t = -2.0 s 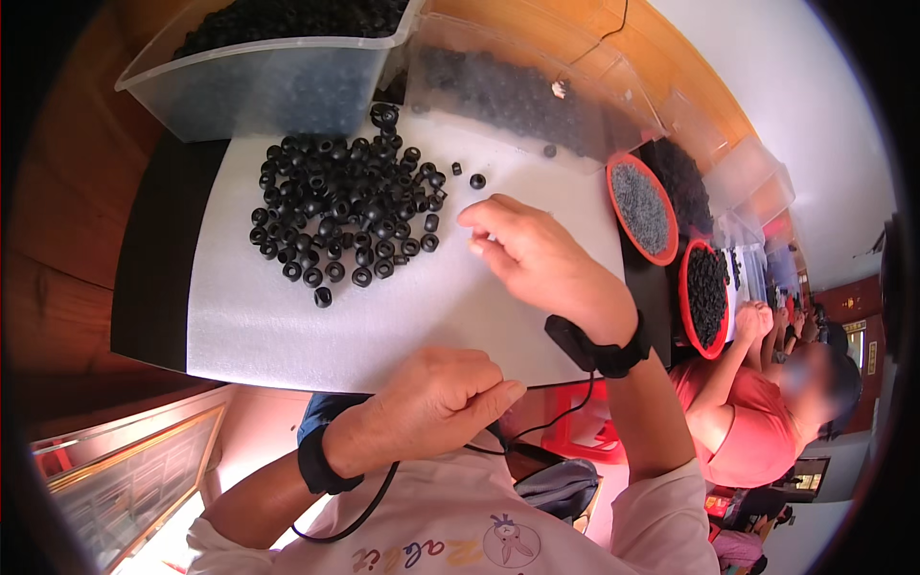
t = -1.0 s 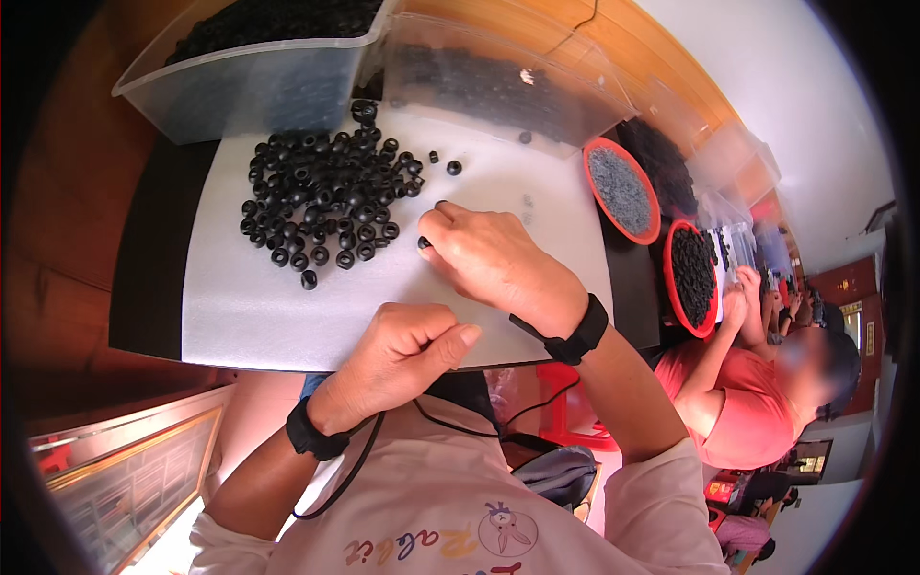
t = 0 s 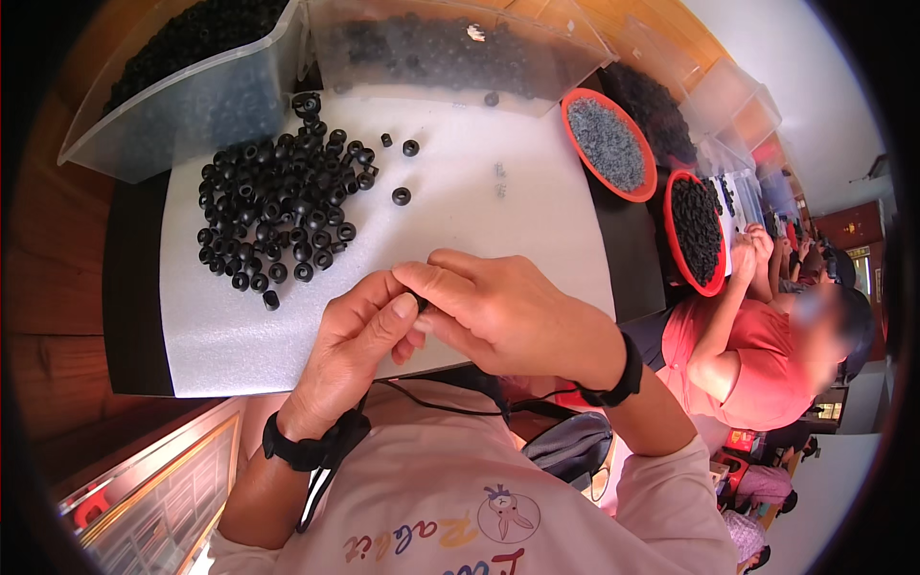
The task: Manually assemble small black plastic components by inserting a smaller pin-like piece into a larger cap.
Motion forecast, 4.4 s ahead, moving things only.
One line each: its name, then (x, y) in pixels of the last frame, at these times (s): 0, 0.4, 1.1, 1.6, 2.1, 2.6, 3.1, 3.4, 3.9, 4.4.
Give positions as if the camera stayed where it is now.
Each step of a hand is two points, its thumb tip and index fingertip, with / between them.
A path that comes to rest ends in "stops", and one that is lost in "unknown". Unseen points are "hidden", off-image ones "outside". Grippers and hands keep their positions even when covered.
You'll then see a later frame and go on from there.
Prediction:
round black plastic cap: (418, 302) (416, 307) (412, 309) (413, 308) (412, 308) (408, 310) (407, 312) stops
left hand: (404, 287)/(426, 306) (406, 302)/(422, 315) (406, 309)/(419, 316) (404, 307)/(419, 316) (405, 309)/(417, 316) (399, 312)/(414, 317) stops
right hand: (427, 321)/(412, 286) (499, 186)/(500, 161) (483, 173)/(479, 158) (503, 147)/(489, 137) (484, 166)/(470, 148) (506, 146)/(497, 117) (505, 185)/(498, 162) (507, 189)/(504, 176) (565, 121)/(557, 86) (520, 199)/(511, 165)

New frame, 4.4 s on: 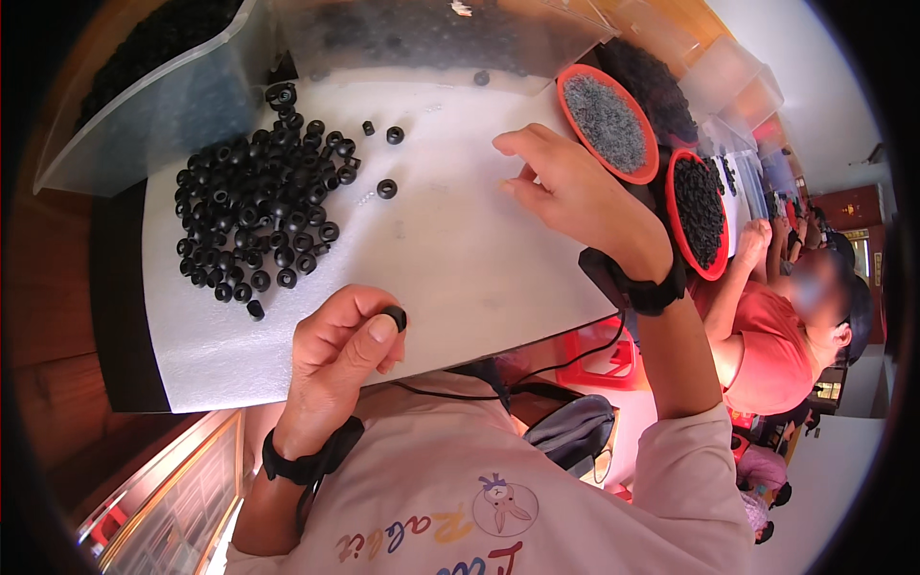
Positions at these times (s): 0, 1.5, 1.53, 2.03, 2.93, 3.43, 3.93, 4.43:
round black plastic cap: (394, 318) (362, 288) (363, 288) (355, 286) (374, 305) (377, 325) (378, 333) (380, 308)
small metal spring: hidden (373, 282) (372, 282) (360, 287) (378, 305) (383, 324) (383, 331) (386, 307)
left hand: (387, 319)/(400, 322) (330, 286)/(373, 278) (332, 286)/(374, 278) (329, 283)/(372, 280) (349, 300)/(388, 305) (354, 316)/(390, 319) (354, 325)/(391, 325) (354, 299)/(389, 304)
right hand: (518, 185)/(506, 149) (385, 273)/(361, 265) (385, 273)/(361, 264) (402, 299)/(356, 270) (422, 188)/(420, 174) (367, 236)/(360, 223) (350, 255)/(350, 244) (426, 311)/(430, 293)

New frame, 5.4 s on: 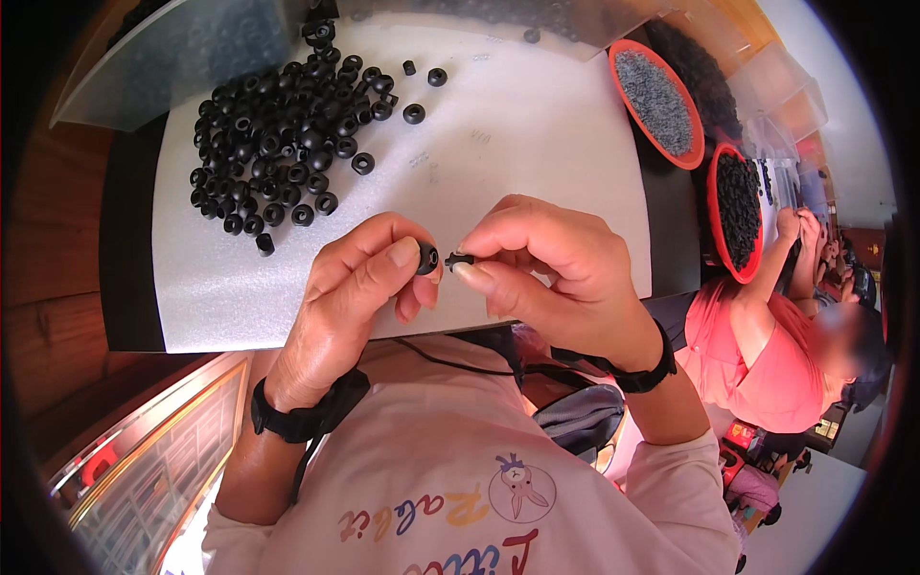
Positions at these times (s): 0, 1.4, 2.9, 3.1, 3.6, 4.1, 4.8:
round black plastic cap: (425, 259) (436, 266) (431, 282) (434, 293) (435, 301) (421, 273) (433, 295)
small black plastic pin: (460, 260) (455, 271) (442, 298) (446, 311) (440, 320) (438, 288) (440, 315)
left hand: (407, 237)/(433, 264) (418, 240)/(439, 273) (415, 250)/(437, 290) (421, 263)/(439, 300) (424, 274)/(445, 316) (400, 243)/(433, 288) (413, 254)/(430, 304)
right hand: (476, 270)/(477, 261) (484, 281)/(472, 266) (465, 306)/(454, 287) (456, 327)/(444, 275) (451, 337)/(456, 290) (459, 299)/(450, 282) (456, 329)/(453, 280)

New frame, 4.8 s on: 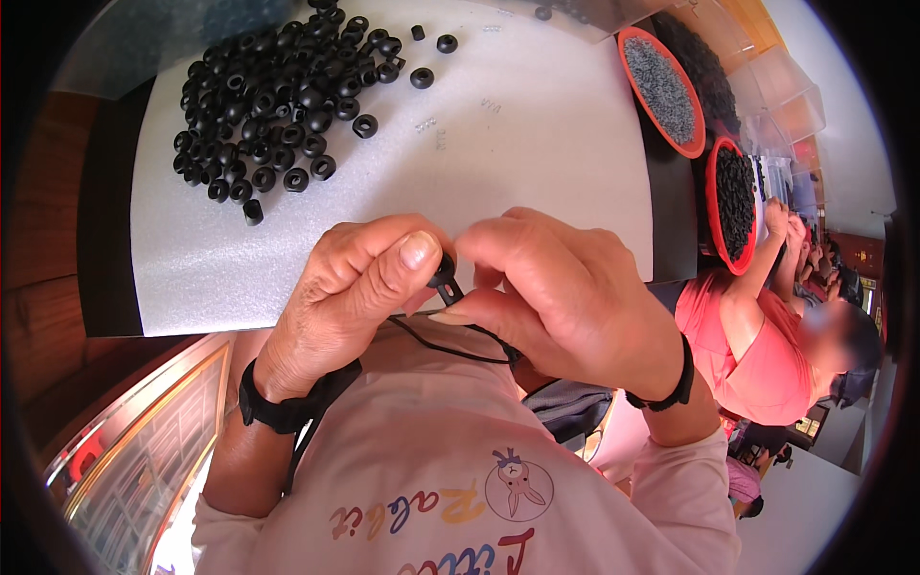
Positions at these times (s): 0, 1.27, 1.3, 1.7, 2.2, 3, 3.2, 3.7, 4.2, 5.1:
round black plastic cap: (443, 269) (429, 269) (429, 269) (423, 276) (412, 259) (419, 249) (419, 246) (437, 246) (445, 247) (438, 245)
small black plastic pin: (450, 292) (438, 295) (436, 295) (428, 296) (413, 284) (437, 261) (440, 255) (453, 254) (465, 253) hidden
left hand: (425, 221)/(436, 279) (409, 220)/(416, 293) (411, 220)/(415, 295) (403, 227)/(393, 301) (388, 217)/(407, 291) (387, 210)/(420, 272) (382, 209)/(423, 262) (413, 225)/(432, 257) (422, 219)/(437, 270) (423, 220)/(420, 274)
right hand: (465, 307)/(468, 252) (440, 312)/(425, 243) (440, 312)/(424, 243) (424, 313)/(419, 250) (417, 297)/(418, 238) (439, 273)/(445, 257) (431, 279)/(452, 268) (430, 259)/(461, 268) (443, 274)/(475, 270) (440, 274)/(466, 273)

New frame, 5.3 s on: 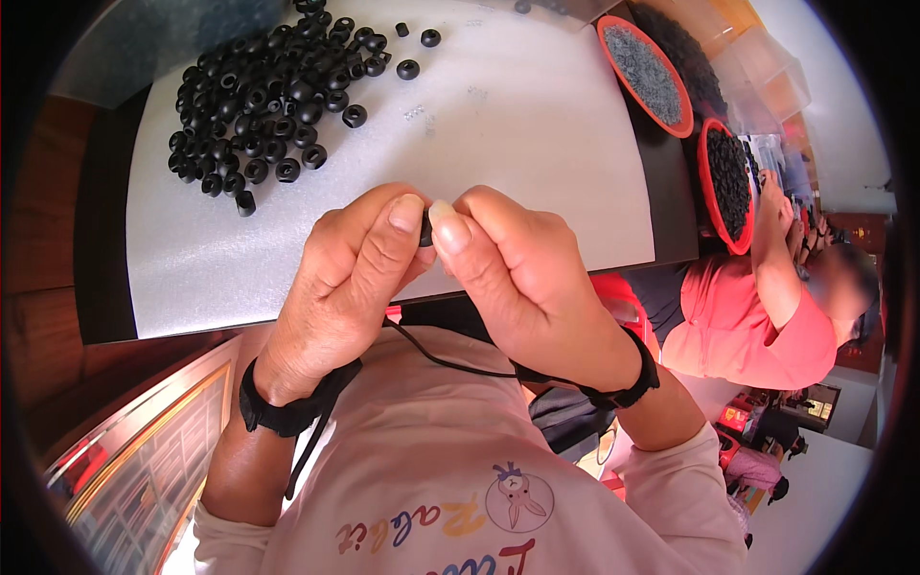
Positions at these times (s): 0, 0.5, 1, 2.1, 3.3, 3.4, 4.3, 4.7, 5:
round black plastic cap: (425, 229) (426, 231) (432, 249) (434, 243) (449, 287) (448, 291) (443, 236) (447, 235) (451, 238)
small black plastic pin: hidden (444, 246) (449, 266) (447, 263) (454, 306) (453, 308) (453, 260) (460, 256) (461, 257)
left hand: (415, 197)/(423, 252) (409, 198)/(416, 263) (415, 209)/(418, 271) (419, 207)/(416, 270) (453, 259)/(463, 285) (449, 260)/(457, 288) (425, 199)/(427, 264) (432, 200)/(420, 267) (441, 207)/(426, 267)
right hand: (436, 228)/(469, 252) (440, 265)/(454, 237) (461, 273)/(462, 244) (453, 287)/(460, 259) (457, 335)/(421, 224) (457, 338)/(417, 230) (459, 279)/(460, 250) (473, 270)/(477, 244) (477, 274)/(489, 251)

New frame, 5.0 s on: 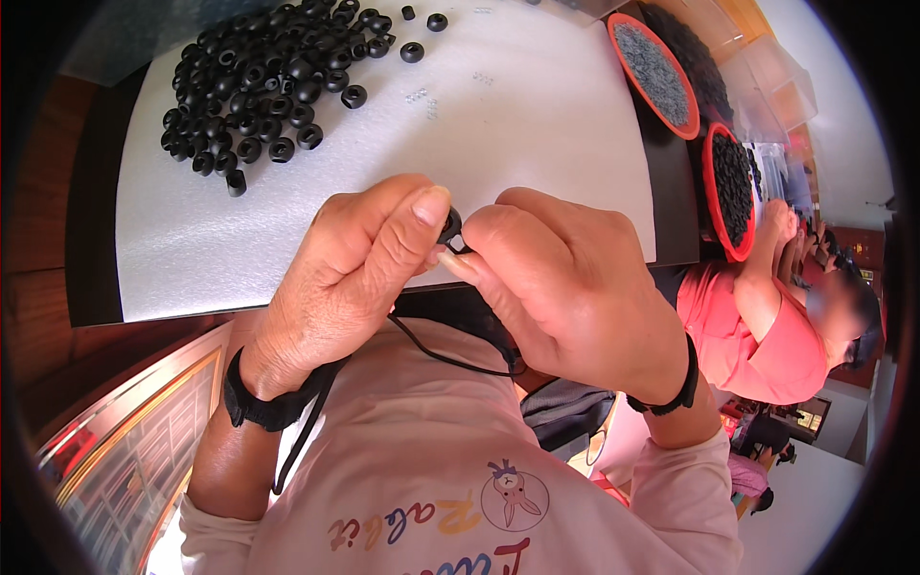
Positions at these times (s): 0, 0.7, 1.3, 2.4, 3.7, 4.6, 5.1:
round black plastic cap: (450, 226) (458, 248) (453, 251) (415, 191) outside hidden hidden
small black plastic pin: (460, 246) (462, 266) (453, 270) (434, 204) hidden hidden hidden
round black plastic cap: (437, 22) (437, 22) (437, 22) (437, 22) (437, 22) (441, 17) (408, 171)
left hand: (441, 192)/(423, 255) (455, 215)/(435, 266) (442, 217)/(426, 271) (379, 154)/(422, 224) (426, 218)/(458, 248) (420, 186)/(452, 226) (373, 139)/(438, 167)
right hand: (475, 265)/(490, 241) (471, 291)/(485, 226) (457, 288)/(481, 228) (454, 232)/(459, 165) outside (452, 40)/(452, 34) (421, 199)/(413, 184)

